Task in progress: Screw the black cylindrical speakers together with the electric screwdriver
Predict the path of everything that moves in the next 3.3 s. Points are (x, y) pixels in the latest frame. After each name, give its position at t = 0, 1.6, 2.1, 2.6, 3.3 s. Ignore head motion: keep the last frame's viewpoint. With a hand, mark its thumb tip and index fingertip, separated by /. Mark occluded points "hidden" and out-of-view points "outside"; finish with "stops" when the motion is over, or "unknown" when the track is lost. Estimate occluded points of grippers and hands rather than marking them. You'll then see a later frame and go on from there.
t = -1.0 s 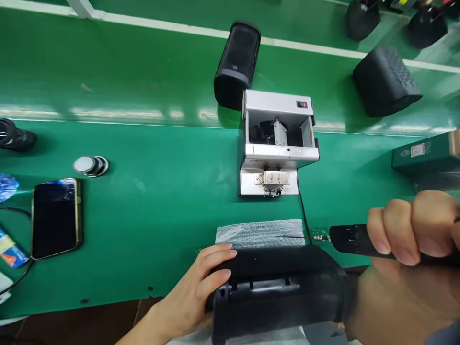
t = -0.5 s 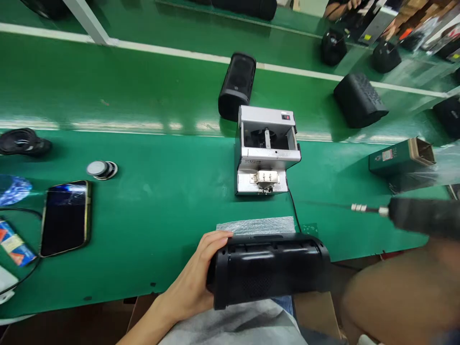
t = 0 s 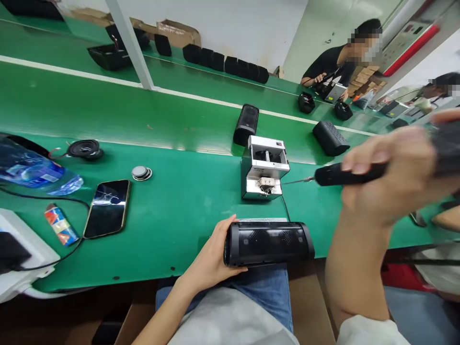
black cylindrical speaker: (268, 243) (277, 244) (266, 240) (272, 240) (270, 243)
black electric screwdriver: hidden hidden hidden (292, 196) (361, 127)
left hand: (243, 265)/(236, 217) (254, 279)/(243, 221) (256, 281)/(244, 217) (256, 279)/(243, 221) (244, 268)/(239, 220)

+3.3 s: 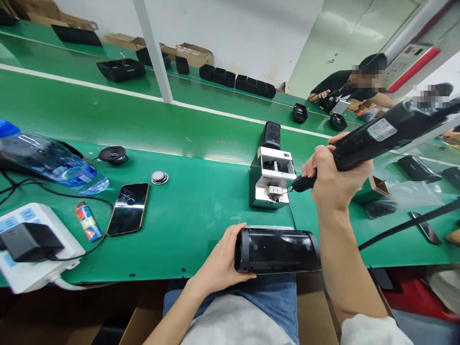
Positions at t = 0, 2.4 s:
black electric screwdriver: (363, 144) (383, 170)
right hand: (314, 146)/(329, 145) (352, 157)/(379, 153)

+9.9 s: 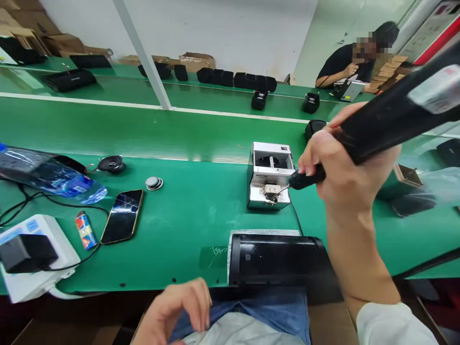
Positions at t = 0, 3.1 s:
black cylindrical speaker: (282, 262) (249, 277)

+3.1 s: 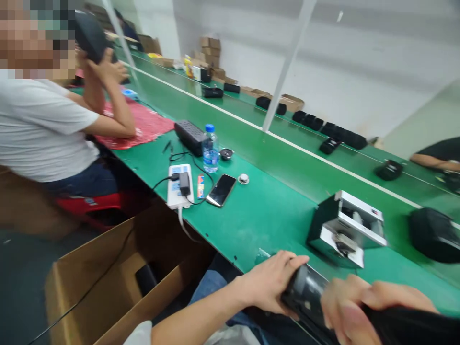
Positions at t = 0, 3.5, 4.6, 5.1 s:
black cylindrical speaker: (320, 302) (361, 312) (367, 319) (370, 321)
left hand: (300, 328)/(309, 257) (285, 307)/(307, 253) (289, 304)/(307, 251) (279, 304)/(302, 256)

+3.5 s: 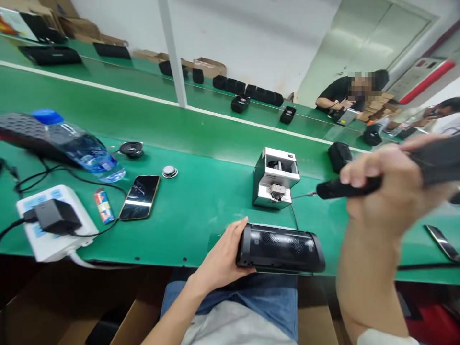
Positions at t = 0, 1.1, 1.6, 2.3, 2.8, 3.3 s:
black cylindrical speaker: (280, 248) (278, 248) (278, 253) (269, 249) (279, 249) (278, 249)
black electric screwdriver: hidden hidden (432, 290) (446, 293) (397, 154) (373, 150)
left hand: (248, 268)/(248, 218) (250, 264)/(247, 216) (244, 268)/(246, 222) (238, 259)/(242, 220) (243, 263)/(245, 218) (245, 263)/(245, 217)

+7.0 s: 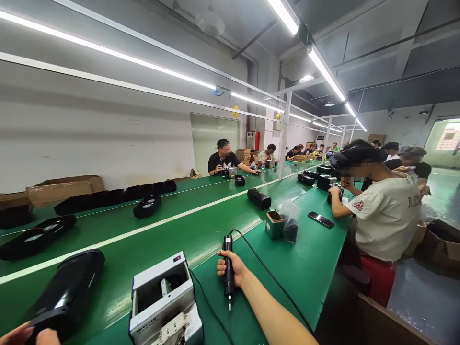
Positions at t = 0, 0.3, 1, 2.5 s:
black electric screwdriver: (229, 266) (224, 269) hidden (240, 275)

